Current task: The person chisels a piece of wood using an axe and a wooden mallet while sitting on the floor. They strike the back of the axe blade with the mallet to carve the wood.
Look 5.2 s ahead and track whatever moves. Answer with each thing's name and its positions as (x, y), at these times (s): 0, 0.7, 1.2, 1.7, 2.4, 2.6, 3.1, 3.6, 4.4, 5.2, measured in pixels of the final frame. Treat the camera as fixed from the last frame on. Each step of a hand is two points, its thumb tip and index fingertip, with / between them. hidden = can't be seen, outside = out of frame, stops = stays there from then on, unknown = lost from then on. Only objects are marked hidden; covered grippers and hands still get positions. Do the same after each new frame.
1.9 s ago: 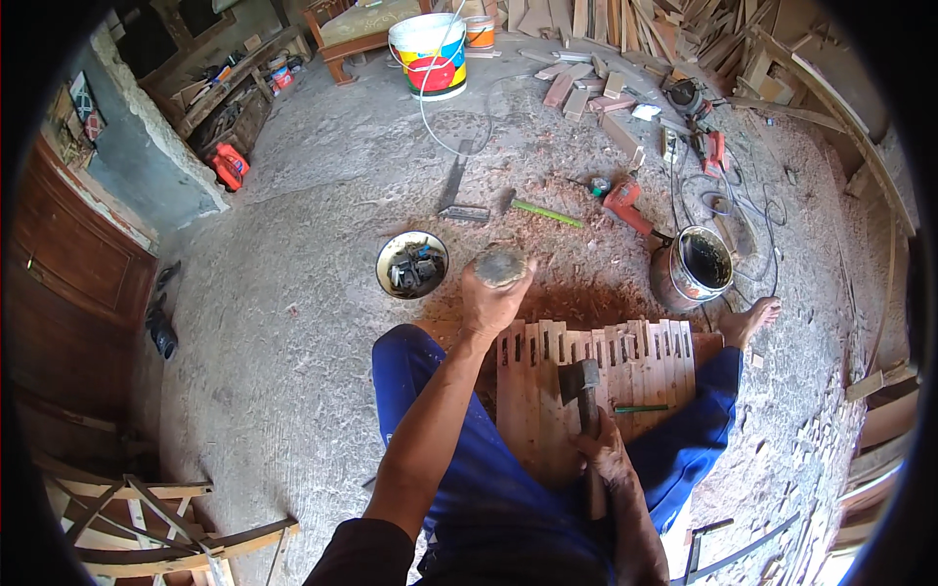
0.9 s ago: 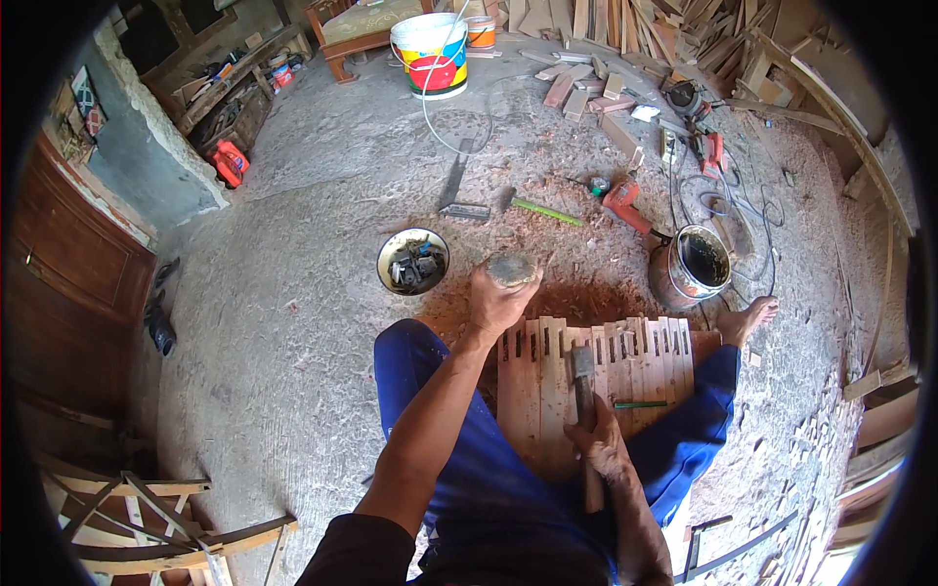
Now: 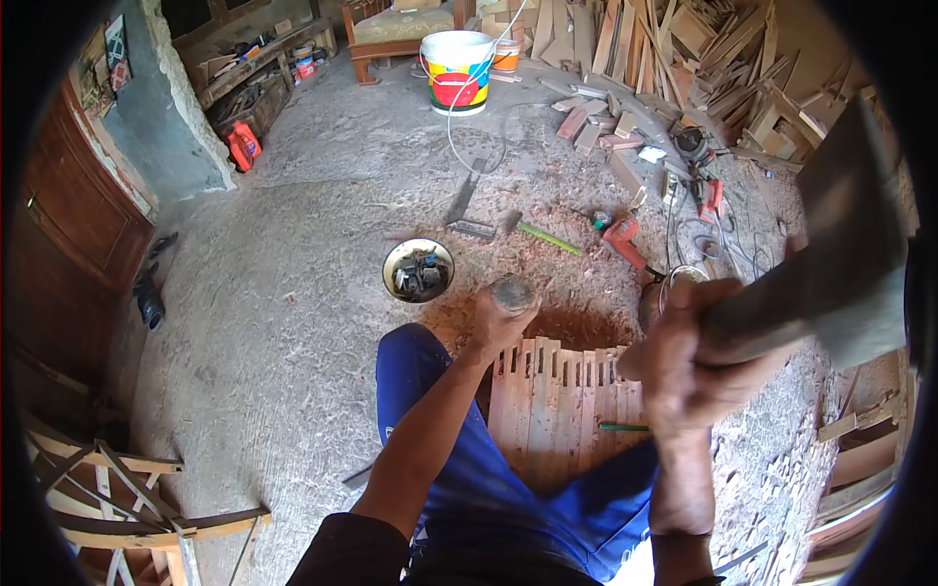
axe with wooden handle: (813, 278) (590, 269) (588, 276) (566, 235) (574, 352) (580, 410) (577, 422) (577, 417) (574, 417) (532, 247)
narrow chisel with thick mushroomed handle: (511, 299) (515, 300) (517, 308) (520, 265) (500, 278) (514, 249) (419, 269) (363, 270) (498, 263) (497, 295)
left hand: (532, 300)/(523, 295) (545, 311)/(538, 298) (533, 313)/(526, 305) (536, 265)/(532, 250) (522, 264)/(517, 269) (543, 247)/(535, 243) (434, 282)/(419, 264) (393, 272)/(368, 256) (526, 256)/(520, 257) (522, 263)/(521, 258)
right hand: (627, 308)/(648, 275) (600, 358)/(603, 310) (596, 355)/(599, 314) (588, 299)/(583, 251) (569, 385)/(577, 351) (566, 444)/(574, 420) (576, 441)/(569, 435) (576, 435)/(574, 432) (570, 444)/(571, 424) (570, 282)/(566, 259)

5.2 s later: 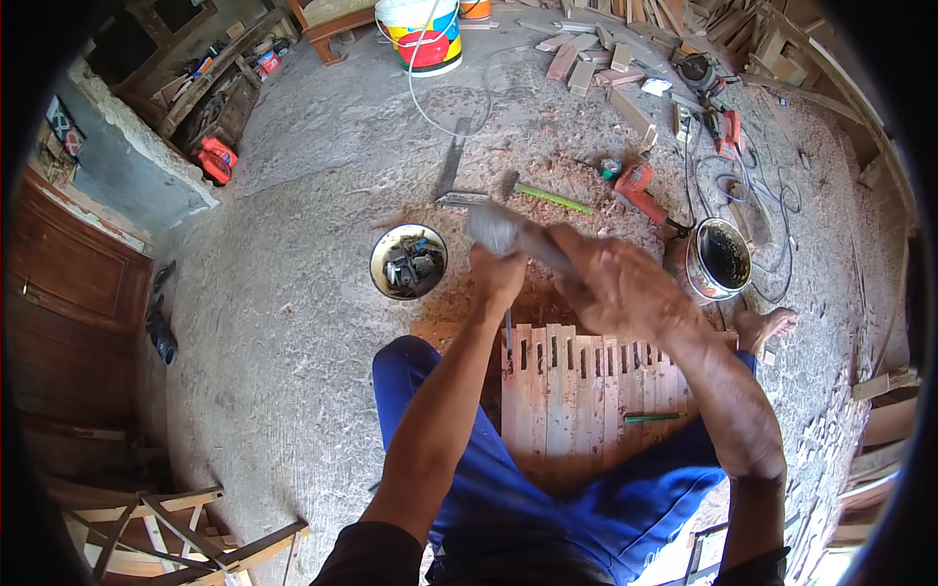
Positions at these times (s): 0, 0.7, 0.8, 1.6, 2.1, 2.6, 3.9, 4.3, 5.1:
axe with wooden handle: (528, 243) (525, 183) (530, 230) (566, 200) (595, 426) (540, 444) (577, 437) (596, 434) (579, 442)
narrow chisel with thick mushroomed handle: (503, 286) (510, 247) (517, 264) (509, 264) (498, 275) (319, 245) hidden hidden hidden
wide chisel with smooth pale handle: (384, 482) (384, 482) (384, 482) hidden hidden hidden (381, 483) (288, 310) (533, 296)
left hand: (528, 245)/(526, 239) (533, 242)/(524, 239) (533, 251)/(524, 248) (527, 250)/(519, 258) (533, 273)/(520, 268) (370, 233)/(351, 234) (420, 451)/(409, 436) (314, 315)/(295, 304) (559, 288)/(543, 283)
right hand: (582, 282)/(574, 251) (561, 234)/(558, 222) (564, 249)/(560, 237) (582, 250)/(584, 230) (594, 445)/(594, 443) (534, 428)/(526, 401) (580, 456)/(577, 444) (590, 454)/(590, 437) (565, 469)/(569, 450)

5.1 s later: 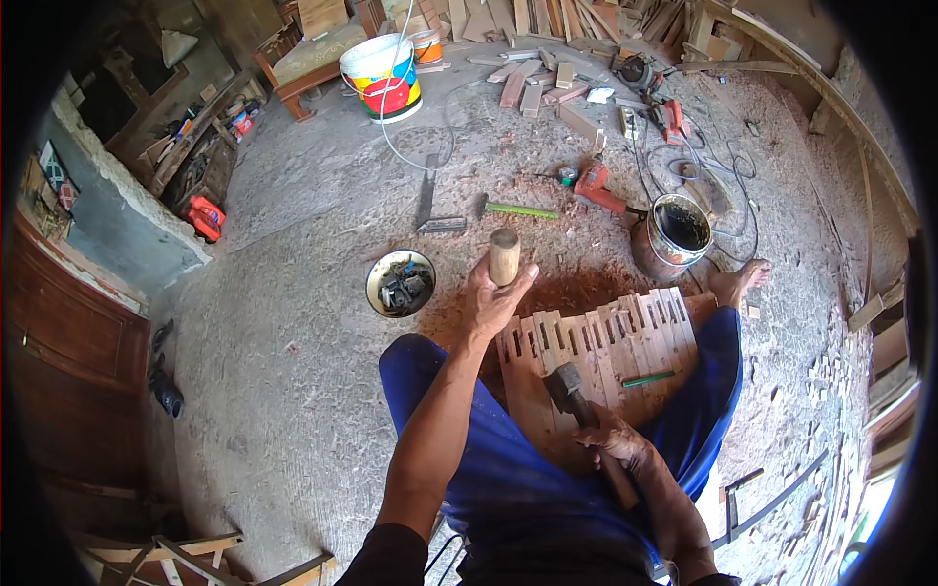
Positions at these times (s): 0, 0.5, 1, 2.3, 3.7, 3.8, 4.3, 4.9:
axe with wooden handle: (582, 410) (586, 406) (585, 407) (543, 287) (599, 325) (597, 327) (578, 274) (596, 370)
wide chisel with smooth pale handle: (504, 261) (515, 264) (519, 268) hidden (509, 282) (508, 283) (507, 303) (482, 257)
left hand: (531, 269)/(516, 269) (541, 269)/(525, 264) (539, 274)/(526, 264) (526, 288)/(519, 273) (534, 282)/(522, 288) (534, 284)/(522, 290) (533, 306)/(525, 296) (506, 265)/(483, 255)
right hand: (575, 436)/(575, 422) (580, 431)/(580, 419) (581, 431)/(579, 416) (583, 333)/(568, 275) (589, 363)/(590, 323) (587, 366)/(587, 326) (595, 333)/(588, 269) (582, 399)/(584, 373)

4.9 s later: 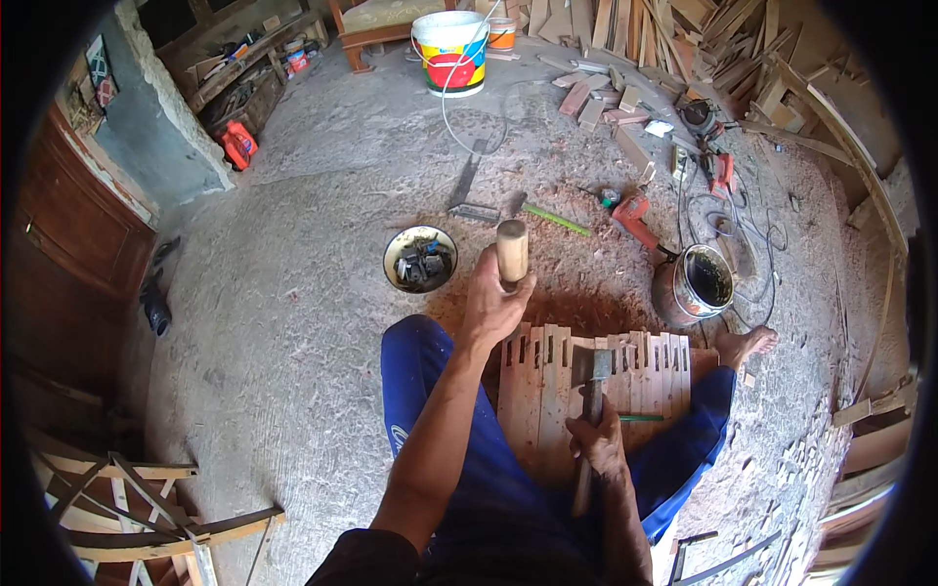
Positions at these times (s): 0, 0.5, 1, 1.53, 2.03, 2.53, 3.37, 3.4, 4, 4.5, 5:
axe with wooden handle: (592, 396) (581, 404) (583, 403) (584, 364) (586, 362) (583, 372) (587, 375) (587, 376) (511, 300) (512, 304) (567, 312)
wide chisel with smooth pale handle: (511, 256) (486, 277) (492, 299) (490, 312) (484, 308) (483, 315) (473, 299) (477, 297) hidden hidden (480, 293)
left hand: (534, 271)/(513, 254) (520, 276)/(513, 287) (523, 299)/(511, 301) (523, 308)/(510, 309) (516, 305)/(503, 306) (513, 304)/(501, 306) (505, 302)/(490, 297) (508, 300)/(493, 295) (500, 295)/(497, 283) (518, 305)/(515, 299) (511, 293)/(499, 293)
right hand: (572, 421)/(580, 395) (564, 427)/(570, 406) (564, 427)/(570, 404) (571, 398)/(585, 353) (572, 400)/(584, 355) (563, 407)/(577, 367) (564, 416)/(577, 371) (564, 415)/(577, 371) (572, 347)/(551, 298) (580, 350)/(549, 298) (601, 366)/(592, 300)

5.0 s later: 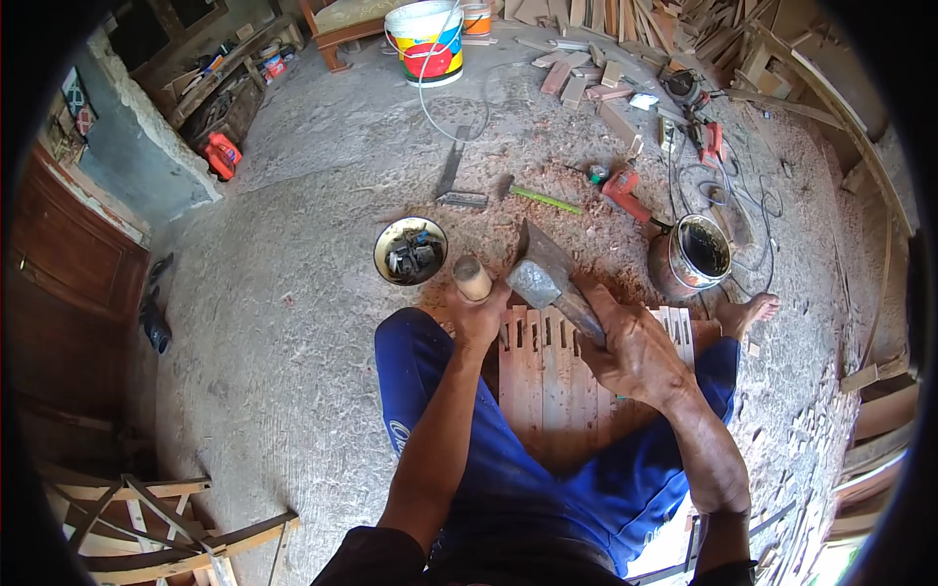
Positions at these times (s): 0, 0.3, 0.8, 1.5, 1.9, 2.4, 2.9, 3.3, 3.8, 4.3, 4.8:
axe with wooden handle: (560, 293) (562, 299) (521, 287) (574, 308) (522, 279) (522, 197) (524, 248) (575, 307) (580, 313) (507, 288) (552, 317)
wide chisel with smooth pale handle: (472, 280) (473, 278) (474, 284) (477, 292) (490, 287) (505, 281) (507, 288) (470, 272) (474, 283) (481, 300) (488, 317)
left hand: (504, 278)/(492, 278) (505, 280)/(494, 276) (514, 293)/(506, 277) (510, 287)/(496, 285) (519, 286)/(510, 275) (532, 286)/(521, 278) (538, 295)/(529, 276) (508, 277)/(494, 277) (507, 280)/(493, 281) (515, 299)/(505, 286) (517, 311)/(504, 300)
right hand: (599, 346)/(585, 279) (598, 348)/(582, 288) (586, 327)/(556, 270) (595, 360)/(590, 301) (574, 338)/(560, 266) (566, 303)/(538, 237) (584, 315)/(560, 266) (580, 351)/(579, 302) (580, 357)/(583, 306) (570, 329)/(539, 270) (588, 365)/(577, 312)

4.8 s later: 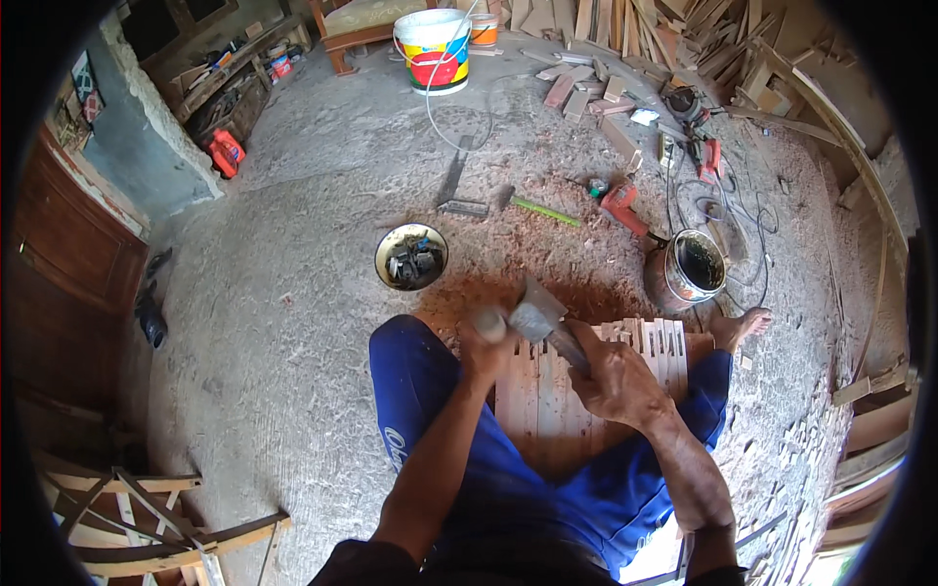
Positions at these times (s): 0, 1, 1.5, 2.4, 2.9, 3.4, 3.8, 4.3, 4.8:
axe with wooden handle: (551, 327) (523, 311) (589, 340) (506, 286) (510, 276) (550, 303) (524, 306) (620, 350) (601, 347)
wide chisel with smooth pale handle: (488, 325) (480, 309) (476, 300) hidden hidden (479, 287) (506, 291) (550, 297) (578, 298)
left hand: (517, 321)/(504, 309) (528, 321)/(523, 309) (508, 298)/(494, 297) (506, 297)/(501, 285) (516, 296)/(512, 285) (514, 293)/(506, 287) (521, 315)/(515, 300) (581, 294)/(563, 296) (423, 339)/(416, 332)
right hand: (585, 373)/(576, 322) (578, 357)/(560, 306) (590, 385)/(595, 334) (556, 327)/(532, 278) (578, 324)/(551, 276) (577, 350)/(569, 298) (576, 355)/(557, 297) (593, 373)/(609, 343) (587, 355)/(604, 347)

